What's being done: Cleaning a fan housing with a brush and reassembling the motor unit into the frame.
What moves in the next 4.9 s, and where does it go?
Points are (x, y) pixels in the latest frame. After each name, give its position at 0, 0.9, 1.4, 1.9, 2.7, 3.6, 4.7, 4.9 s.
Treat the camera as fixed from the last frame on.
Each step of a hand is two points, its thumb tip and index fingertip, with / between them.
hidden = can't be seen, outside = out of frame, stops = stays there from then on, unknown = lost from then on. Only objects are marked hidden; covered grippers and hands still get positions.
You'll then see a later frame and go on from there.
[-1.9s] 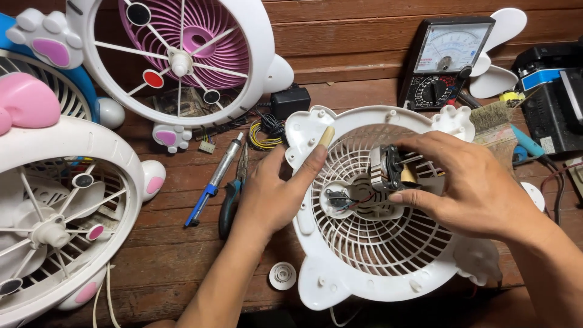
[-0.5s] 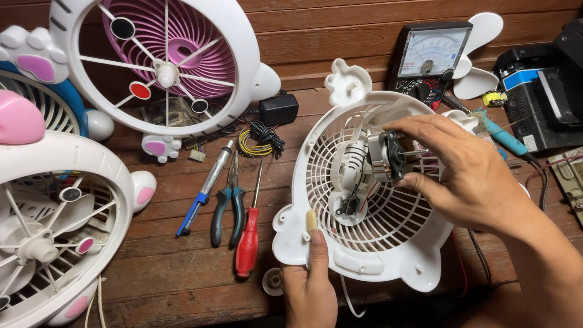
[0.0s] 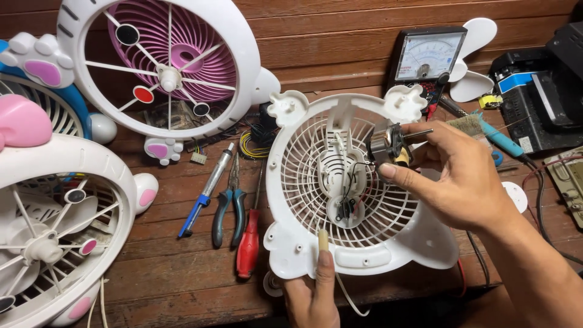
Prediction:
white plastic fan housing with grille: (351, 184) (350, 184) (355, 184) (347, 187) (353, 185) (355, 193) stops
small metal fan motor: (390, 146) (390, 145) (386, 149) (388, 144) (382, 150) (372, 159) (362, 168) (360, 168)
left hand: (321, 258)/(278, 238) (290, 209)/(286, 194) (305, 225)/(290, 209) (300, 210)/(288, 191) (298, 223)/(268, 208) (342, 211)/(348, 208) (339, 221)/(333, 158) (325, 212)/(338, 151)
right hand: (386, 171)/(400, 129) (384, 172)/(405, 132) (378, 177)/(402, 136) (377, 173)/(398, 134) (377, 175)/(396, 141) (362, 178)/(386, 149) (348, 180)/(374, 155) (349, 179)/(373, 158)

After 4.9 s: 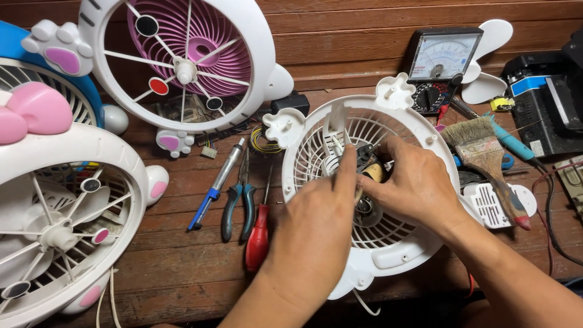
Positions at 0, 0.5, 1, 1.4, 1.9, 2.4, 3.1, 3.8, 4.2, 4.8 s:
small metal fan motor: (368, 164) (366, 160) (378, 157) (377, 159) (370, 160) (378, 154) (366, 172) (356, 174) (353, 156) (355, 161)
left hand: (333, 206)/(347, 146) (332, 176)/(312, 132) (364, 191)/(346, 158) (375, 210)/(361, 170) (354, 209)/(357, 209) (366, 216)/(342, 176) (357, 183)/(353, 135) (343, 155)/(336, 145) (319, 143)/(336, 141) (320, 150)/(335, 146)
right hand: (356, 175)/(379, 156) (363, 166)/(384, 161) (378, 155)/(391, 169) (378, 159)/(385, 166) (369, 162)/(377, 164) (368, 168)/(395, 160) (358, 199)/(372, 150) (361, 204)/(362, 160) (377, 171)/(366, 145) (384, 168)/(369, 153)

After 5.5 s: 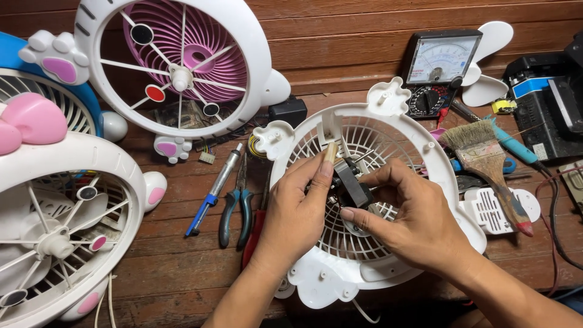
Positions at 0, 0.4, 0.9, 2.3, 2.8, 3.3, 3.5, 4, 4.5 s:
small metal fan motor: (349, 182) (349, 184) (349, 184) (349, 185) (352, 183) (356, 168) (359, 170) stops
right hand: (347, 216)/(367, 188) (346, 217)/(367, 190) (346, 217)/(366, 192) (345, 219)/(370, 192) (348, 214)/(369, 186) (379, 177)/(373, 165) (384, 169)/(376, 169) (389, 161)/(380, 179) (385, 163)/(381, 177)

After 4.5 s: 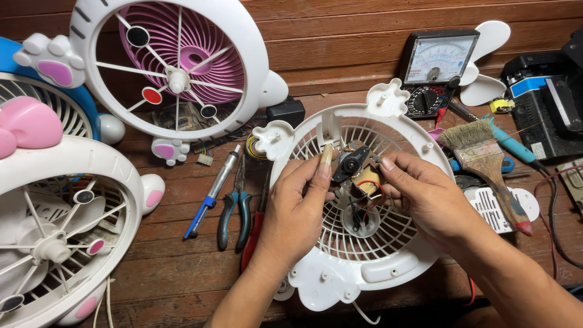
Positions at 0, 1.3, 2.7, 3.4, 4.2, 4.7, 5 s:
small metal fan motor: (358, 169) (359, 168) (373, 171) (368, 165) (367, 168) (368, 167) (372, 164)
left hand: (326, 166)/(338, 150) (327, 165)/(338, 150) (353, 165)/(364, 139) (360, 220)/(342, 165) (351, 226)/(352, 201) (353, 229)/(353, 210) (299, 154)/(258, 117)
right hand: (382, 163)/(379, 177) (382, 161)/(364, 177) (371, 195)/(376, 148) (355, 188)/(380, 142) (356, 184)/(379, 140) (356, 184)/(383, 146) (358, 181)/(384, 141)

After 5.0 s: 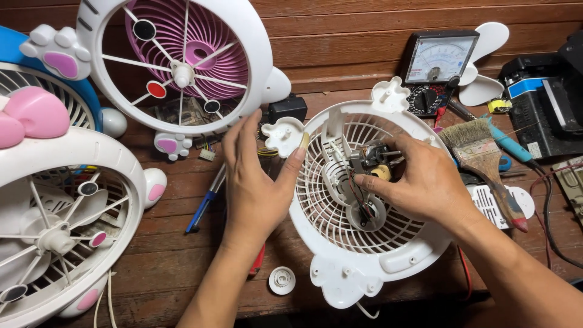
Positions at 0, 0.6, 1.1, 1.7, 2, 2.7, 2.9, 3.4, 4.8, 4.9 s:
white plastic fan housing with grille: (375, 190) (380, 197) (388, 197) (390, 194) stops
small metal fan motor: (372, 162) (375, 168) (361, 185) (376, 169) (381, 168) (387, 169) (377, 181) (375, 185) (390, 167) (390, 165)
left hand: (301, 151)/(261, 114) (317, 206)/(287, 183) (319, 228)/(307, 214) (335, 224)/(298, 203) (319, 194)/(304, 172) (317, 197)/(300, 177) (321, 204)/(305, 180) (323, 209)/(306, 195) (332, 212)/(306, 194) (332, 212)/(308, 194)
right hand: (359, 179)/(384, 140) (370, 186)/(375, 155) (356, 209)/(362, 156) (375, 193)/(379, 140) (379, 193)/(379, 138) (377, 188)/(395, 141) (363, 201)/(382, 154) (362, 207)/(380, 161) (398, 164)/(390, 171) (400, 163)/(393, 173)

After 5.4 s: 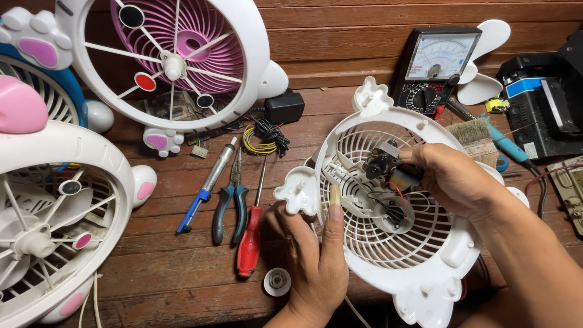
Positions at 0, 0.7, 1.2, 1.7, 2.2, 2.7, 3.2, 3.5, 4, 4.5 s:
small metal fan motor: (390, 166) (389, 163) (378, 171) (366, 181) (371, 179) (368, 183) (365, 185) stops
right hand: (407, 158)/(398, 164) (408, 155)/(398, 156) (377, 183)/(380, 154) (364, 203)/(369, 155) (362, 198)/(376, 153) (363, 208)/(372, 160) (364, 210)/(369, 160) (367, 213)/(374, 167) (370, 216)/(371, 160) (365, 213)/(365, 160)

